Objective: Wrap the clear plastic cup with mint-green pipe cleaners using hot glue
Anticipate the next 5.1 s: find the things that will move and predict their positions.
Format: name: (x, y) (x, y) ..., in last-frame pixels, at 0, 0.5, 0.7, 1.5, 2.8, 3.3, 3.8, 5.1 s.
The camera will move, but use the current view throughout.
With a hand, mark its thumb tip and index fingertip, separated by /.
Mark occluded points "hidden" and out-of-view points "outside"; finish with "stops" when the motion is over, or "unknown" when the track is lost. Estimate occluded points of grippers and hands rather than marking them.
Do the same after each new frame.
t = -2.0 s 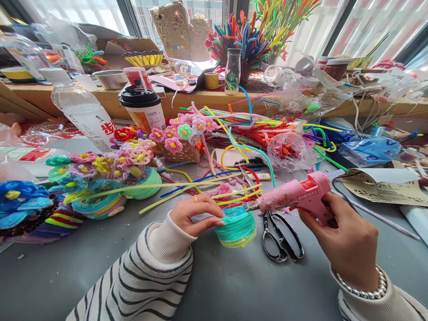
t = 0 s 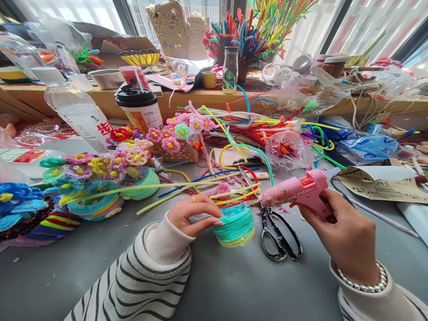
pink hot glue gun: (304, 191) (299, 190) (305, 185) (339, 195) (332, 196) stops
mint-green pipe cleaner: (256, 149) (256, 149) (256, 149) (256, 149) (266, 139) (297, 174) (373, 259) (250, 215)
left hand: (218, 223)/(222, 221) (221, 226)/(225, 222) (222, 232)/(226, 228) (221, 230)/(223, 228) (219, 227)/(220, 224) (219, 221)/(219, 218) (220, 219)/(218, 218) (221, 223)/(222, 218)
right hand: (302, 203)/(311, 195) (300, 200)/(309, 193) (297, 199)/(313, 190) (330, 206)/(348, 202) (278, 167)/(278, 173) unknown

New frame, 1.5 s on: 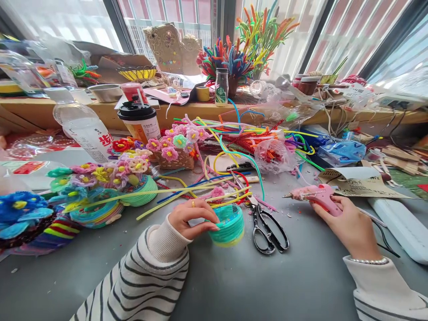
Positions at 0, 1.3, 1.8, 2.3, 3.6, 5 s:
mint-green pipe cleaner: (246, 156) (253, 147) (278, 176) (329, 234) (243, 213) (239, 218)
left hand: (216, 228)/(218, 226) (214, 225)/(215, 223) (214, 220)/(214, 219) (215, 219)/(213, 219) (216, 222)/(217, 218) (210, 221)/(212, 218)
right hand: (311, 204)/(327, 200) (264, 170)/(264, 176) unknown

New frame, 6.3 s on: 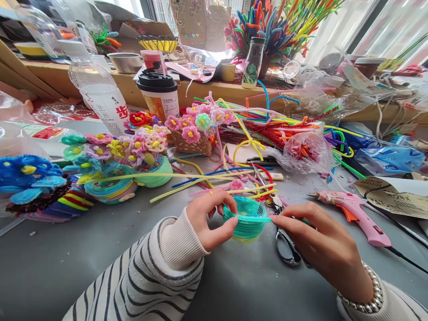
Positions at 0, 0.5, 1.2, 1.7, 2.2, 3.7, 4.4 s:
plastic cup wrapped in mint and yellow pipe cleaners: (245, 219) (245, 219) (246, 218) (246, 218) (246, 219) (254, 238) (256, 256)
mint-green pipe cleaner: (266, 219) (267, 220) (264, 219) (264, 217) (268, 219) (277, 227) (310, 268)
left hand: (234, 222)/(233, 217) (233, 220)/(233, 217) (233, 220)/(232, 216) (233, 220)/(233, 217) (232, 221)/(231, 218) (239, 224)/(228, 221) (239, 234)/(230, 232)
right hand: (291, 225)/(272, 222) (284, 225)/(273, 221) (288, 221)/(271, 221) (288, 219)/(269, 219) (283, 222)/(274, 221) (286, 227)/(281, 226) (289, 248)/(277, 249)

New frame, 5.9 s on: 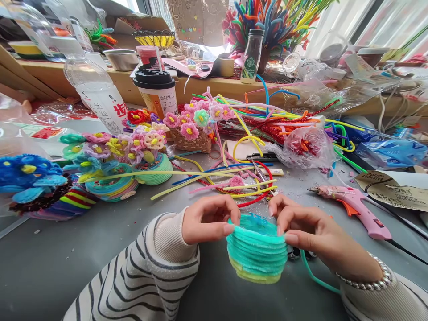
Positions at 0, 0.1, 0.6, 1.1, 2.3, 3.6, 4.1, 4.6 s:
plastic cup wrapped in mint and yellow pipe cleaners: (257, 249) (257, 249) (257, 247) (256, 226) (254, 222) (245, 218) (244, 228) (241, 224)
mint-green pipe cleaner: (304, 259) (304, 259) (305, 258) (306, 253) (296, 229) (288, 221) (286, 207) (272, 187)
left hand: (237, 230)/(232, 227) (237, 229)/(232, 227) (238, 231)/(232, 227) (237, 226)/(248, 213) (247, 238)/(255, 234) (240, 226)/(240, 227) (239, 223)/(236, 224) (236, 216)/(234, 218)
right hand: (284, 239)/(281, 242) (283, 238)/(280, 240) (283, 239)/(279, 242) (273, 230)/(272, 233) (268, 232)/(265, 235) (289, 225)/(281, 206) (292, 209)/(285, 205) (281, 190)/(274, 181)

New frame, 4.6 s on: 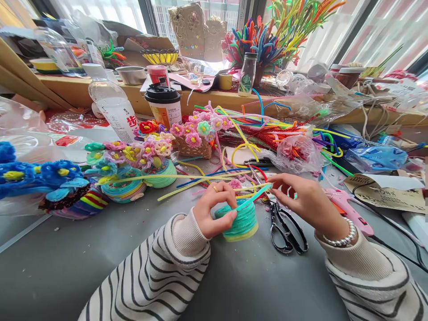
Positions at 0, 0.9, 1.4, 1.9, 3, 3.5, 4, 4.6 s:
plastic cup wrapped in mint and yellow pipe cleaners: (239, 220) (243, 218) (242, 218) (243, 218) (240, 222) (240, 212) (246, 200) (246, 200)
mint-green pipe cleaner: (265, 188) (270, 201) (269, 201) (270, 200) (269, 192) (253, 196) (256, 187) (256, 186)
left hand: (235, 213)/(233, 215) (242, 217)/(241, 213) (238, 210)/(237, 214) (239, 214)/(237, 215) (240, 212)/(235, 212) (248, 222)/(241, 190) (246, 218)/(242, 181) (245, 215)/(244, 185)
right hand: (274, 191)/(268, 184) (255, 212)/(253, 211) (258, 209)/(254, 208) (258, 210)/(255, 209) (259, 205)/(251, 190) (253, 218)/(245, 191) (258, 210)/(257, 183) (258, 210)/(258, 182)

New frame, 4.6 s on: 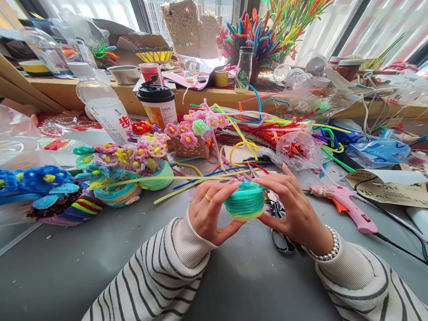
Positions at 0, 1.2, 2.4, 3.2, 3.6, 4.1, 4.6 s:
plastic cup wrapped in mint and yellow pipe cleaners: (244, 201) (259, 192) (257, 192) (253, 193) (268, 183) stops
mint-green pipe cleaner: (254, 185) (270, 183) (267, 177) (265, 179) (280, 173) stops
left hand: (244, 217)/(241, 186) (214, 186)/(215, 180) (215, 186)/(212, 190) (212, 182)/(215, 195) (199, 282)/(197, 285) (230, 170)/(226, 171) (215, 161)/(216, 166)
right hand: (257, 211)/(256, 182) (269, 203)/(278, 178) (269, 208)/(270, 203) (267, 209)/(266, 200) (274, 194)/(289, 178) stops

